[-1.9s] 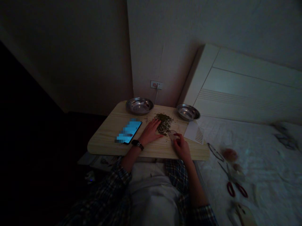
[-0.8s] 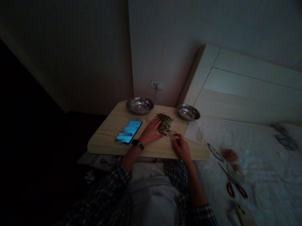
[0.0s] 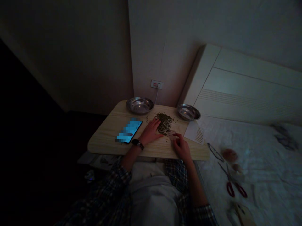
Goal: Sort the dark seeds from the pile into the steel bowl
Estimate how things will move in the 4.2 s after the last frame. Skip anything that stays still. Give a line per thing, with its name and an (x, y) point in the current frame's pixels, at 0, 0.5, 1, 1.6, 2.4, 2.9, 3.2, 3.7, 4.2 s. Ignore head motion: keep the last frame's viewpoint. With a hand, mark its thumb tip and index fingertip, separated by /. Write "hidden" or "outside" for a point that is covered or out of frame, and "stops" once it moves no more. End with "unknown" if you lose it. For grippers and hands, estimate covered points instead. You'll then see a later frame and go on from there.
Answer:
small clear plastic scoop: (173, 135) (173, 135) (173, 135) (173, 135) (175, 135) (179, 135) (178, 133) (178, 127) (175, 127)
left hand: (164, 135)/(162, 121) (164, 135)/(162, 121) (163, 134)/(162, 121) (163, 132)/(165, 128) (163, 135)/(166, 134) (164, 135)/(168, 129) (163, 134)/(167, 127) (161, 132)/(165, 124) (158, 129)/(162, 123)
right hand: (174, 141)/(173, 136) (175, 140)/(174, 136) (175, 140)/(174, 136) (175, 140)/(174, 136) (177, 140)/(176, 136) (180, 140)/(180, 135) (179, 138)/(179, 135) (179, 130)/(179, 127) (178, 131)/(177, 128)

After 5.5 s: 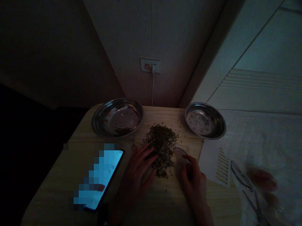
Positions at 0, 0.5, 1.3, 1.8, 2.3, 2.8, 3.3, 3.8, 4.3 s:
small clear plastic scoop: (181, 157) (182, 157) (183, 157) (183, 156) (182, 157) (184, 156) (186, 156) stops
right hand: (184, 167)/(183, 157) (185, 167)/(184, 157) (186, 166)/(185, 157) (186, 165)/(186, 157) (185, 167)/(184, 157) (187, 166)/(187, 157) (189, 165)/(189, 156) stops

